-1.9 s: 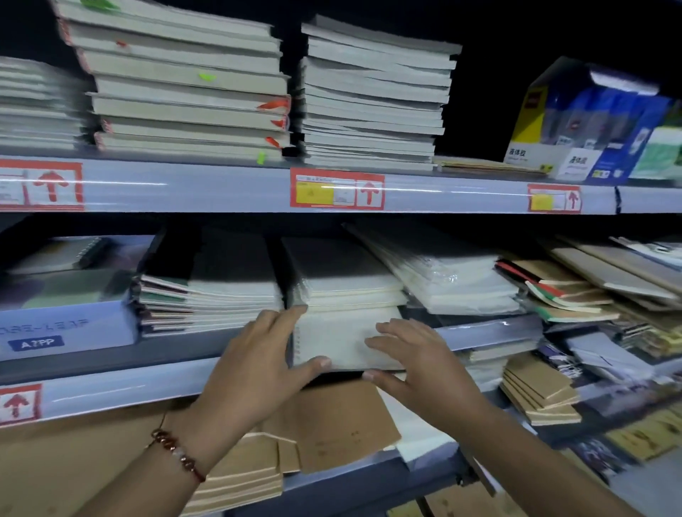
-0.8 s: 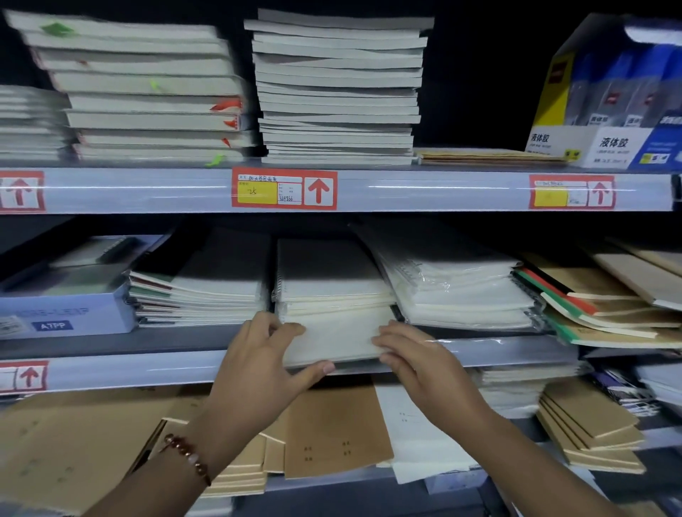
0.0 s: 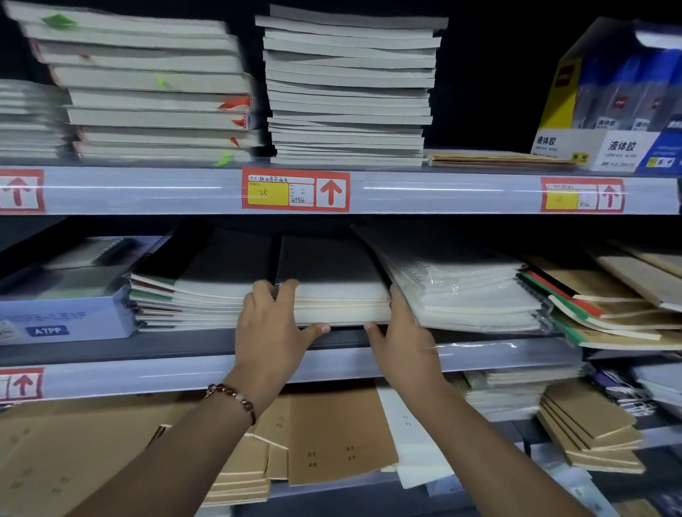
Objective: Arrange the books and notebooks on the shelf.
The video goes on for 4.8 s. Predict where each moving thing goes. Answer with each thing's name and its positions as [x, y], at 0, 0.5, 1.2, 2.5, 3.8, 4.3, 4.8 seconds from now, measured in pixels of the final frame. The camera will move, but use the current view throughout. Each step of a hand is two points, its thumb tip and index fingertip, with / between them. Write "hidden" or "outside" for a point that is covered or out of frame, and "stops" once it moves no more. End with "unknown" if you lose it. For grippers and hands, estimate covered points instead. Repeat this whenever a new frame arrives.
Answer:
stack of white spiral notebooks: [332, 286] [330, 284] [331, 283] [330, 282] [300, 283] stops
stack of plastic-wrapped white notebooks: [458, 282] [458, 282] [458, 282] [458, 282] [447, 281] stops
left hand: [329, 324]/[296, 282] [315, 318]/[291, 284] [301, 314]/[290, 291] [333, 345]/[307, 309] [428, 287]/[410, 250] [450, 284]/[432, 259] [439, 298]/[432, 268]
right hand: [373, 320]/[395, 281] [370, 314]/[386, 287] [360, 304]/[387, 281] [337, 327]/[366, 286] [483, 367]/[477, 333] [502, 346]/[481, 315] [521, 343]/[506, 328]

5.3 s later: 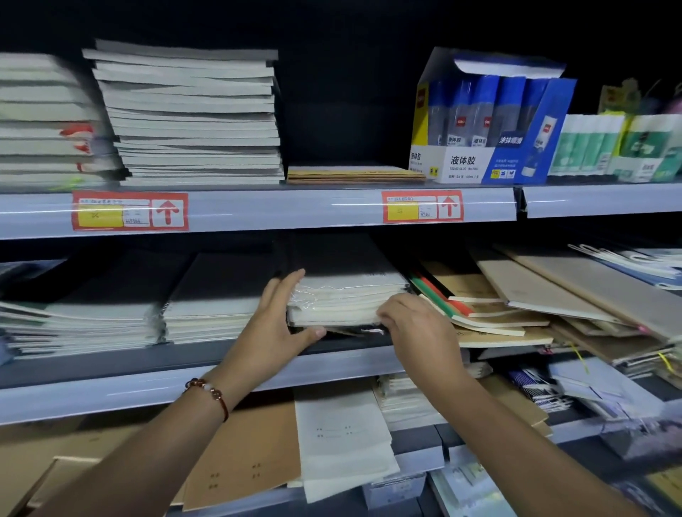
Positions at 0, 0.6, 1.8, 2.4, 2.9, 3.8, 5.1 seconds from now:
stack of plastic-wrapped white notebooks: [343, 286] [343, 282] [354, 284] [346, 286] [349, 286] [349, 281] [333, 297]
left hand: [326, 332]/[305, 269] [324, 309]/[300, 268] [305, 269]/[312, 287] [310, 275]/[312, 286] [314, 260]/[313, 273] [332, 318]/[314, 278] [518, 289]/[484, 256]
right hand: [396, 327]/[381, 322] [364, 352]/[403, 297] [378, 298]/[406, 283] [374, 289]/[385, 258] [379, 267]/[389, 278] [342, 345]/[345, 293] outside

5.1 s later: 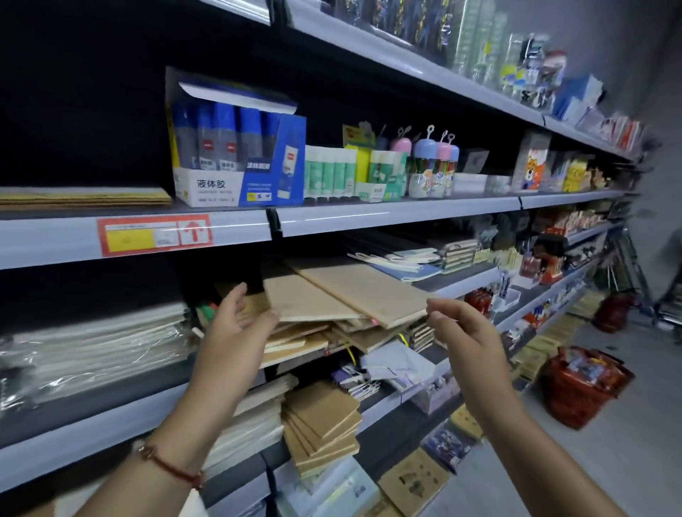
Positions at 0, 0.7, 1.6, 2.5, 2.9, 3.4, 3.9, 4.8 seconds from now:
stack of tan notebooks with ribbon bookmarks: [341, 301] [364, 294] stops
stack of blue-and-white notebooks: [394, 259] [394, 259] [394, 259] [409, 259] [409, 260] [412, 258] [407, 259] [401, 260]
left hand: [273, 304]/[248, 276] [325, 294]/[284, 280] [425, 259]/[390, 227] [432, 266]/[385, 264] [420, 274]/[391, 263] [419, 272]/[400, 236] [405, 269]/[380, 247] [412, 252]/[371, 260]
right hand: [434, 316]/[424, 303] [421, 289]/[420, 289] [441, 266]/[436, 273] [424, 251]/[433, 249] [424, 254]/[427, 251] [426, 257]/[419, 255] [423, 256]/[418, 251] [415, 245]/[404, 252]

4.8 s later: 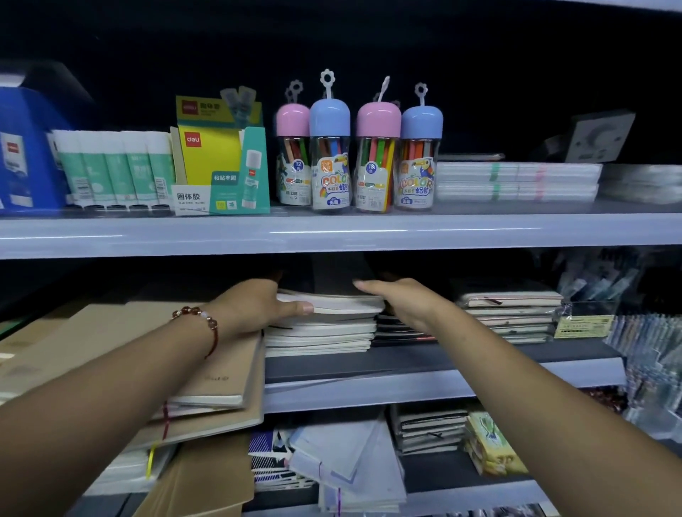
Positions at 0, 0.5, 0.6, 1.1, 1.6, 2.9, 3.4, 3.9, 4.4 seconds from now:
stack of tan notebooks with ribbon bookmarks: [128, 352] [128, 352] [128, 352] [128, 352] [128, 352] [131, 366] [156, 365] [134, 368] [134, 366]
stack of blue-and-white notebooks: [323, 311] [322, 312] [321, 312] [323, 313] [320, 315] [291, 310] stops
left hand: [319, 304]/[279, 300] [306, 305]/[277, 280] [306, 305]/[274, 293] [307, 305]/[282, 306] [293, 315]/[271, 297] [93, 467]/[79, 354] [46, 432]/[53, 326] [46, 488]/[46, 357] [105, 464]/[44, 368]
right hand: [350, 290]/[364, 296] [340, 316]/[358, 301] [340, 310]/[362, 297] [369, 296]/[371, 311] [348, 312]/[364, 313] [195, 365]/[215, 355] [213, 367]/[219, 354] [207, 361]/[213, 351] [173, 375]/[193, 349]

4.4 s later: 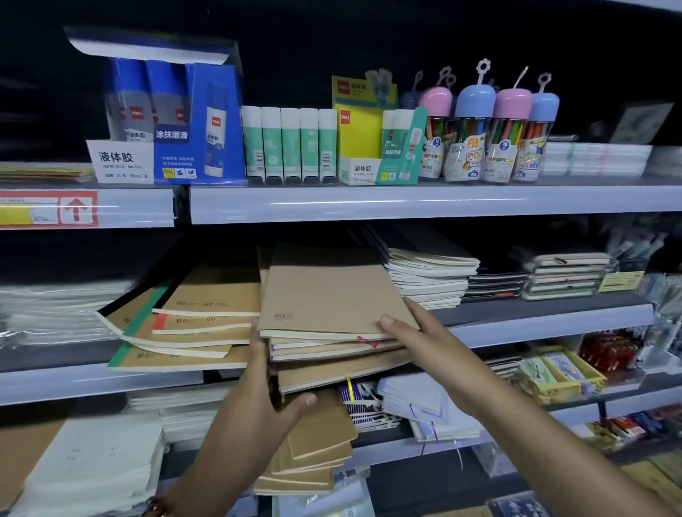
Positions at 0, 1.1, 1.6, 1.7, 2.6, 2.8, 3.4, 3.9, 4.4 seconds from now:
stack of tan notebooks with ribbon bookmarks: [332, 311] [327, 304] [326, 302] [325, 302] [330, 290] [329, 289] [328, 286] [325, 285] [323, 283]
left hand: [317, 390]/[254, 317] [306, 341]/[306, 289] [312, 362]/[307, 291] [307, 366]/[305, 291] [296, 343]/[292, 284] [298, 342]/[291, 283] [318, 322]/[292, 264] [306, 311]/[273, 261] [306, 291]/[270, 263]
right hand: [382, 314]/[384, 295] [364, 349]/[364, 280] [351, 350]/[384, 272] [360, 370]/[380, 278] [362, 333]/[385, 257] [359, 330]/[402, 260] [358, 326]/[392, 265] [358, 310]/[380, 274] [349, 297]/[375, 276]

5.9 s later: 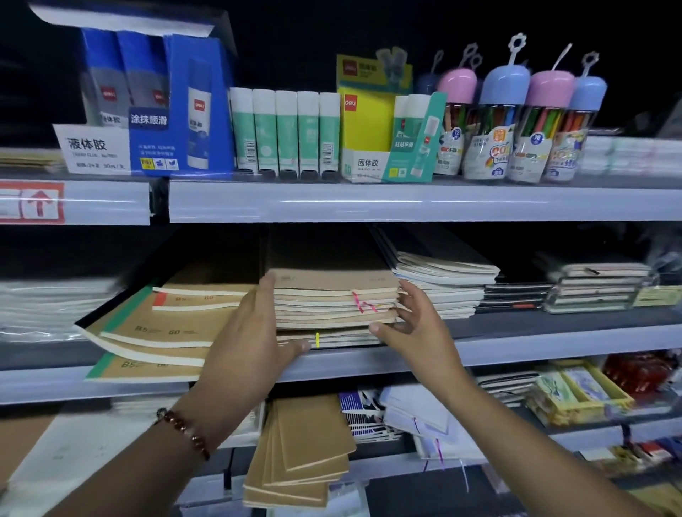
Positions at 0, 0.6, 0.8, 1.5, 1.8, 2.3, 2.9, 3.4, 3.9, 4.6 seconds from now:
left hand: [311, 341]/[274, 264] [292, 345]/[321, 267] [288, 339]/[319, 264] [295, 335]/[322, 260] [281, 325]/[321, 263] [323, 321]/[312, 263] [309, 299]/[283, 268] [294, 286]/[275, 268] [291, 270]/[289, 277] [294, 260]/[288, 287]
right hand: [370, 327]/[391, 285] [372, 341]/[403, 292] [370, 337]/[403, 296] [372, 330]/[402, 330] [374, 318]/[396, 322] [373, 315]/[395, 322] [359, 297]/[389, 281] [371, 307]/[381, 274] [378, 296]/[394, 260] [362, 306]/[361, 273]

